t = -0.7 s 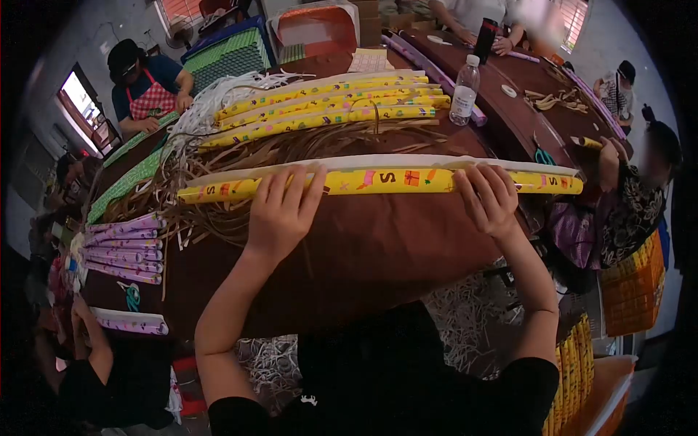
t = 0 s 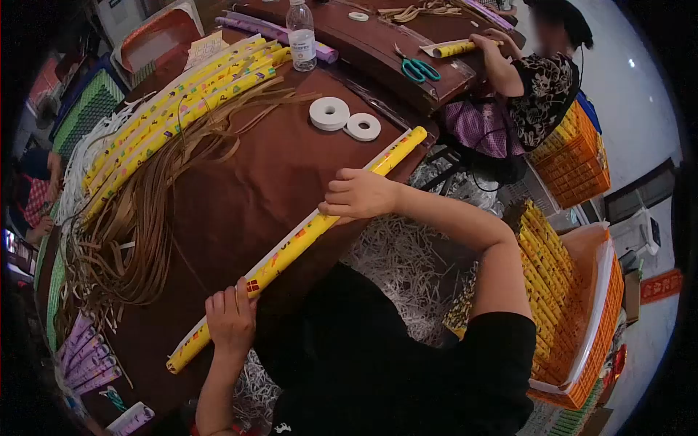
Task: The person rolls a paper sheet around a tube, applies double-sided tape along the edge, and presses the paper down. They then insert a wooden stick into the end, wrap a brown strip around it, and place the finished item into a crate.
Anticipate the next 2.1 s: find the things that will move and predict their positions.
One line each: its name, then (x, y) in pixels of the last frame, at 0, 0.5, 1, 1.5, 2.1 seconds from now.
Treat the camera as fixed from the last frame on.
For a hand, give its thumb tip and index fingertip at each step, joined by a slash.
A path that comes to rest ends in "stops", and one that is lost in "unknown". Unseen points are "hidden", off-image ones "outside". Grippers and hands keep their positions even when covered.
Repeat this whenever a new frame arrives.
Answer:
yellow patterned paper-wrapped tube: (297, 242) (267, 265) (233, 296) (217, 306) (199, 312)
small white double-sided tape roll: (363, 126) (355, 126) (158, 318) (160, 336) (165, 337)
left hand: (251, 298)/(241, 278) (254, 301)/(239, 278) (246, 308)/(235, 292) (244, 329)/(234, 310) (184, 365)/(177, 361)
right hand: (333, 223)/(323, 206) (360, 135)/(365, 124) (164, 298)/(177, 297) (179, 333)/(183, 327) (194, 351)/(179, 338)

